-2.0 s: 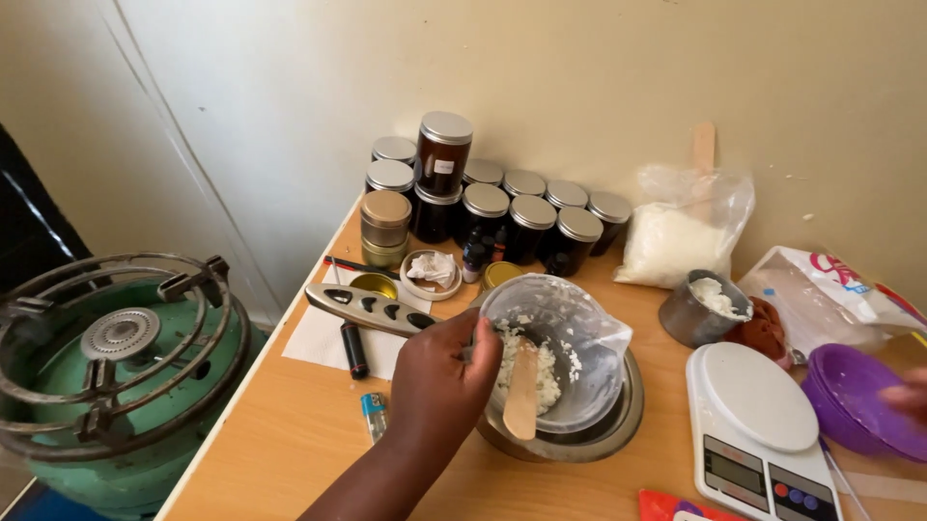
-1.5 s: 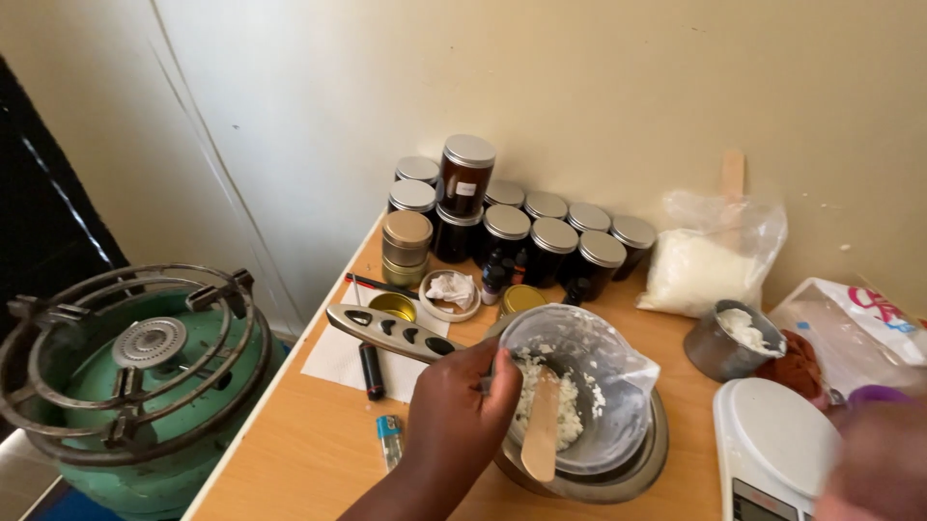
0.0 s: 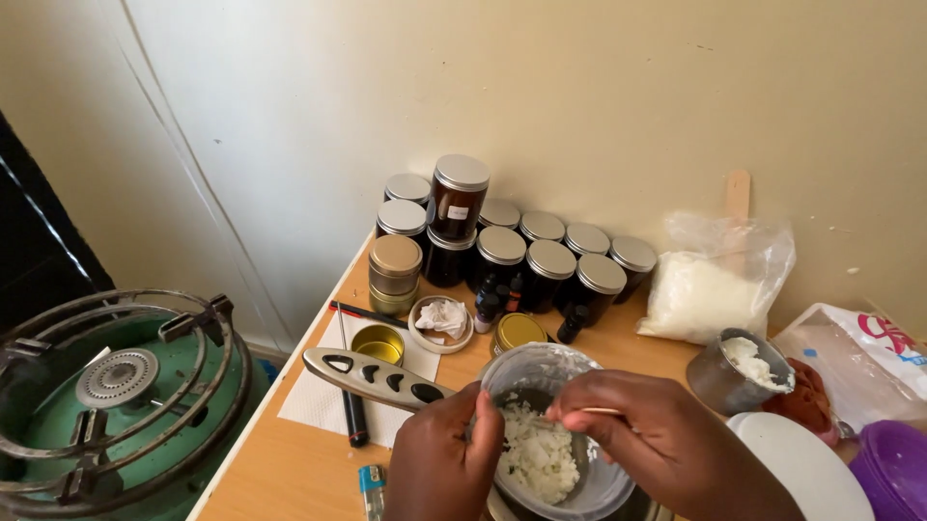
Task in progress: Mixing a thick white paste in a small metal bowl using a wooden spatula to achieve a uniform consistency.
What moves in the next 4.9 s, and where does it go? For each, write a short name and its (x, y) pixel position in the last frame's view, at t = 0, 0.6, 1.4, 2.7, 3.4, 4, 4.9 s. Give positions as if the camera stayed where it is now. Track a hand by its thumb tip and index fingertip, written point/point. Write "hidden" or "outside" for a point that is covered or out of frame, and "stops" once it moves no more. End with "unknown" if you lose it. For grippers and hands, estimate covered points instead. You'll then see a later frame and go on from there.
wooden spatula: (579, 412) (569, 409) (595, 409) (572, 408) (580, 402) (571, 430) (558, 424)
left hand: (485, 398)/(500, 419) (490, 403)/(491, 430) (495, 405)/(510, 404) (497, 410)/(504, 420) (496, 411)/(510, 395) (500, 413)/(503, 412) (495, 411)/(505, 433)
right hand: (577, 417)/(561, 422) (578, 410)/(564, 421) (580, 399)/(582, 415) (559, 386)/(566, 403) (568, 376)/(573, 390) (560, 413)/(548, 400) (553, 381)/(552, 390)

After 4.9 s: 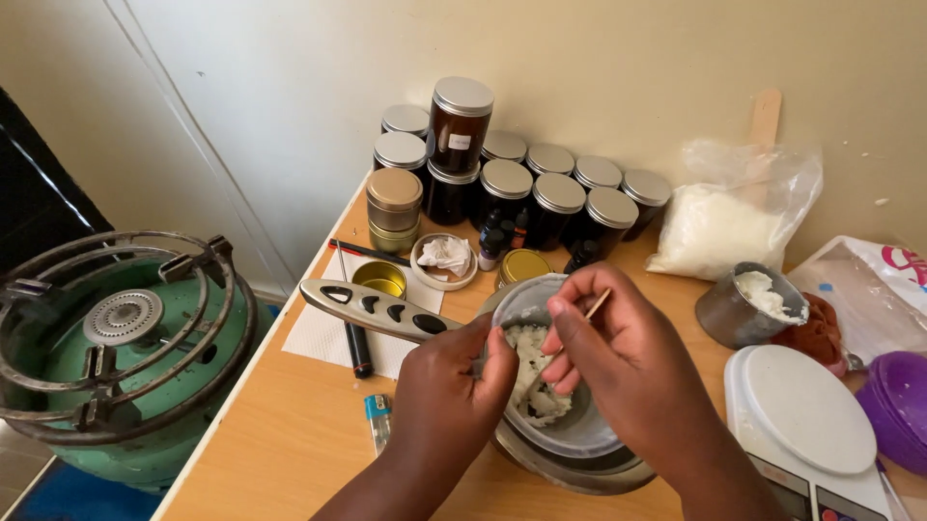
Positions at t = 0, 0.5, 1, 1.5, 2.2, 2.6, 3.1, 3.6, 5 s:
wooden spatula: (562, 347) (567, 341) (589, 342) (568, 320) (581, 340) (601, 321) (569, 327) (582, 307) (604, 324)
left hand: (497, 337)/(508, 360) (502, 340)/(506, 367) (503, 343)/(517, 361) (507, 348)/(517, 340) (505, 346)/(521, 335) (503, 343)/(526, 341) (500, 339)/(518, 350) (496, 334)/(500, 366) (502, 339)/(523, 341)
right hand: (557, 306)/(556, 316) (559, 313)/(547, 309) (592, 327)/(579, 312) (558, 318)/(563, 325) (585, 285)/(572, 322) (632, 271)/(605, 290) (579, 291)/(565, 311) (592, 296)/(580, 303) (594, 313)/(595, 319)

